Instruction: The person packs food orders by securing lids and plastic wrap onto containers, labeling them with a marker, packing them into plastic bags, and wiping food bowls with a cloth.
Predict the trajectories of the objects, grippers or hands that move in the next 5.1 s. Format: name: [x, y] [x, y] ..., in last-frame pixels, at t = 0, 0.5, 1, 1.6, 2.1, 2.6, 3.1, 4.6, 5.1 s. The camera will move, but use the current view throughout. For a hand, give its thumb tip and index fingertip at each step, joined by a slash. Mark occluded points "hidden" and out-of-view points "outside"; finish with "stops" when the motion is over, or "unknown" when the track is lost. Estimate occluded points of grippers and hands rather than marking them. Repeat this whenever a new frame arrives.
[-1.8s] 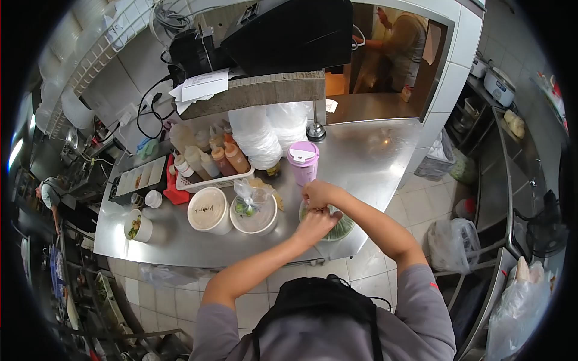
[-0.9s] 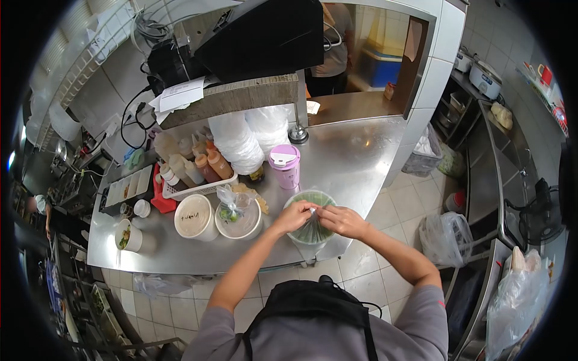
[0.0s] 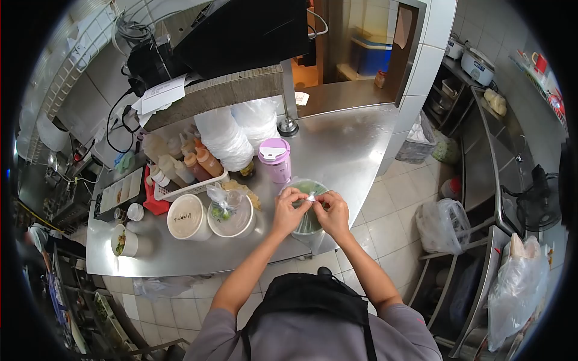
bowl of greens in clear plastic bag: [307, 208] [307, 208] [307, 210] [309, 209] [313, 211] [313, 210] [313, 208] [160, 270] [153, 239]
left hand: [311, 203]/[307, 199] [310, 197]/[307, 200] [311, 201]/[311, 202] [310, 211]/[310, 207] [311, 215]/[312, 208] [310, 217]/[313, 208] [310, 219]/[312, 216] [165, 316]/[165, 309] [128, 299]/[130, 295]
right hand: [316, 203]/[318, 200] [318, 205]/[317, 201] [316, 206]/[318, 206] [316, 209]/[316, 204] [317, 202]/[316, 212] [316, 202]/[319, 194] [313, 213]/[310, 211] [141, 267]/[143, 264] [132, 214]/[134, 206]

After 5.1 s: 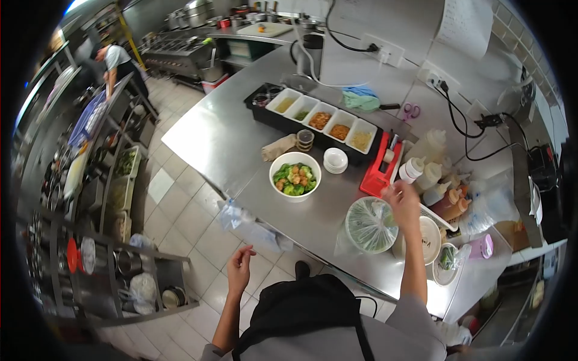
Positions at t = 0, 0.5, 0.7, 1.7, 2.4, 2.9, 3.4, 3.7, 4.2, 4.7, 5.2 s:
white bottle with white cap: [411, 171] [409, 165] [412, 158] [385, 155] [410, 176] stops
squeeze bottle of dark sauce: [434, 194] [434, 194] [434, 194] [434, 194] [439, 192] [443, 191] [324, 180] [312, 178] [310, 177] [443, 176] [435, 193]
left hand: [248, 251]/[251, 247] [268, 175]/[264, 180] [273, 174]/[270, 181] [278, 178]/[277, 182] [279, 181]/[278, 185] [280, 173]/[276, 178] [269, 166]/[265, 169] [265, 166]/[261, 168] [264, 165]/[261, 168] [256, 166]/[256, 173] [273, 146]/[277, 142]
right hand: [387, 191]/[396, 186] [399, 167]/[421, 163] [400, 159]/[422, 151] [376, 163]/[392, 149] [428, 182]/[447, 182] [437, 185]/[458, 187] [313, 181]/[317, 150] [315, 186]/[307, 167] [311, 184]/[302, 164] [430, 170]/[451, 166] [433, 188]/[452, 184]

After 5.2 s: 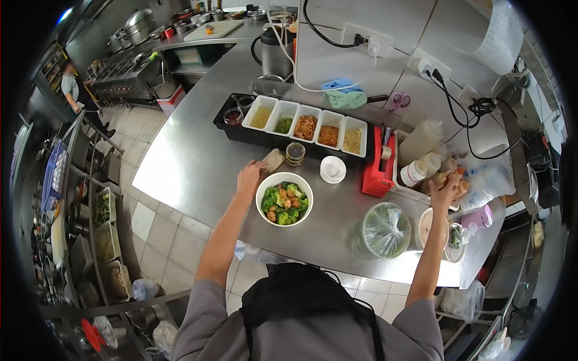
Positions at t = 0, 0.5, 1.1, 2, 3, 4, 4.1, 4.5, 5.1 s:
white paper bowl of vegetables and meat: [284, 200] [285, 201] [264, 213] [266, 211] [280, 192] [289, 188] [291, 187] [236, 206] [147, 247]
beige cloth: [272, 162] [267, 166] [243, 188] [260, 185] [302, 211] [311, 223] [306, 227] [294, 196] [238, 157]
left hand: [262, 169]/[265, 164] [269, 184]/[268, 181] [239, 196]/[240, 195] [255, 181]/[254, 182] [263, 209]/[268, 207] [263, 192]/[262, 197] [268, 188]/[263, 192] [212, 212]/[214, 212] [135, 265]/[137, 269]
right hand: [435, 179]/[453, 172] [268, 163]/[265, 161] [254, 190]/[257, 183] [272, 185]/[274, 173] [312, 206]/[309, 195] [330, 214]/[345, 201] [321, 215]/[336, 201] [282, 208]/[304, 192] [231, 167]/[237, 151]

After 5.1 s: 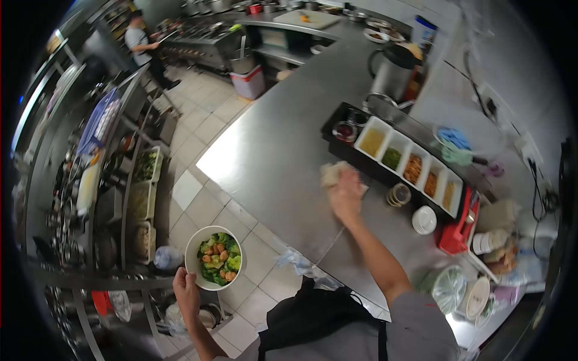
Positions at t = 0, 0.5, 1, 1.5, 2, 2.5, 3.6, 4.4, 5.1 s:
white paper bowl of vegetables and meat: [214, 258] [216, 264] [291, 247] [364, 240] [368, 234] stops
beige cloth: [340, 179] [254, 131] [345, 222] [414, 256] stops
clear round plastic lid: hidden hidden hidden hidden hidden [440, 275] [345, 357] [365, 287] [393, 293]
clear round plastic lid: hidden hidden hidden hidden hidden [443, 297] [349, 351] [359, 277] [389, 283]
clear round plastic lid: hidden hidden hidden hidden hidden [440, 275] [346, 356] hidden hidden
left hand: [191, 270]/[193, 276] [191, 277]/[193, 281] [255, 247]/[256, 251] [340, 238]/[337, 242] [312, 239]/[304, 234] [370, 339]/[365, 320] [342, 333]/[343, 339] [339, 267]/[336, 268] [380, 286]/[375, 274]
right hand: [329, 187]/[339, 171] [237, 135]/[238, 125] [343, 236]/[342, 219] unknown

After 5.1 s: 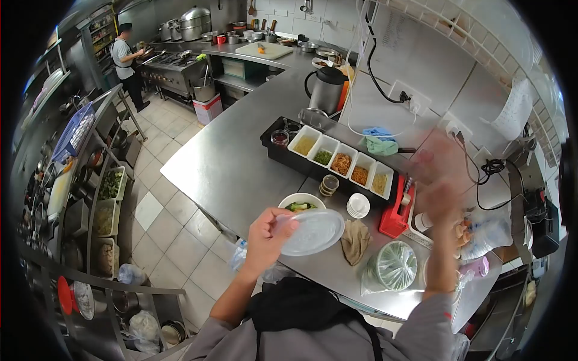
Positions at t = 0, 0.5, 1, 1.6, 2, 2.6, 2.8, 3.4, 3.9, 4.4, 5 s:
white paper bowl of vegetables and meat: [301, 207] [301, 207] [301, 207] [301, 207] [301, 207] [301, 207] [304, 222] [306, 223] [306, 225] [310, 222] [309, 214]
clear round plastic lid: [312, 232] [315, 260] [322, 283] [320, 296] [298, 231] [305, 216] [305, 220] [306, 221] [307, 224] [311, 221] [309, 213]
clear round plastic lid: [312, 232] [313, 260] [321, 284] [319, 297] [401, 259] [398, 259] [398, 259] [398, 259] [398, 259] [398, 259] [437, 261]
left hand: [296, 223]/[292, 216] [319, 247]/[320, 238] [315, 256]/[323, 260] [316, 268]/[317, 272] [276, 204]/[278, 210] [316, 206]/[320, 192] [317, 216]/[321, 199] [321, 218]/[323, 198] unknown
right hand: [418, 147]/[422, 126] [326, 246]/[324, 236] [330, 260]/[327, 252] [329, 273]/[331, 267] [426, 238]/[426, 235] [336, 224]/[339, 215] [328, 229]/[327, 226] [328, 219]/[335, 214] [323, 234]/[324, 236] [385, 236]/[396, 234] [453, 267]/[456, 265]

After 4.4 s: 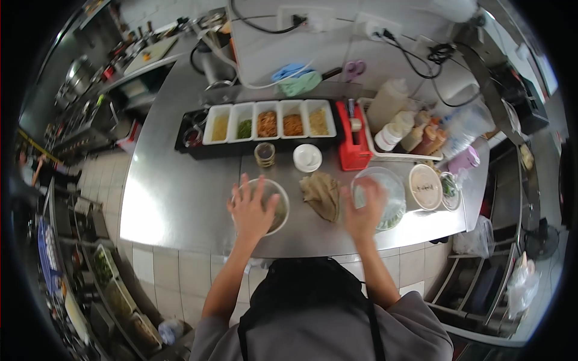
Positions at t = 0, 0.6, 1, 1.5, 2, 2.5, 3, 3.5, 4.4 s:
clear round plastic lid: [379, 196] [421, 175] [424, 181] stops
left hand: [275, 198]/[260, 178] [232, 182]/[230, 183] [362, 192]/[356, 184] [359, 159]/[365, 163] [363, 157]/[368, 159] [365, 158]/[367, 160] [365, 159]/[369, 159] [233, 182]/[228, 177] [220, 189]/[229, 190]
right hand: [347, 189]/[360, 180] [442, 177]/[444, 173] [405, 154]/[405, 151] [371, 153]/[373, 157] [387, 241]/[381, 250] [376, 239]/[372, 247] [378, 238]/[375, 248] [318, 226]/[320, 225] [321, 139]/[324, 141]

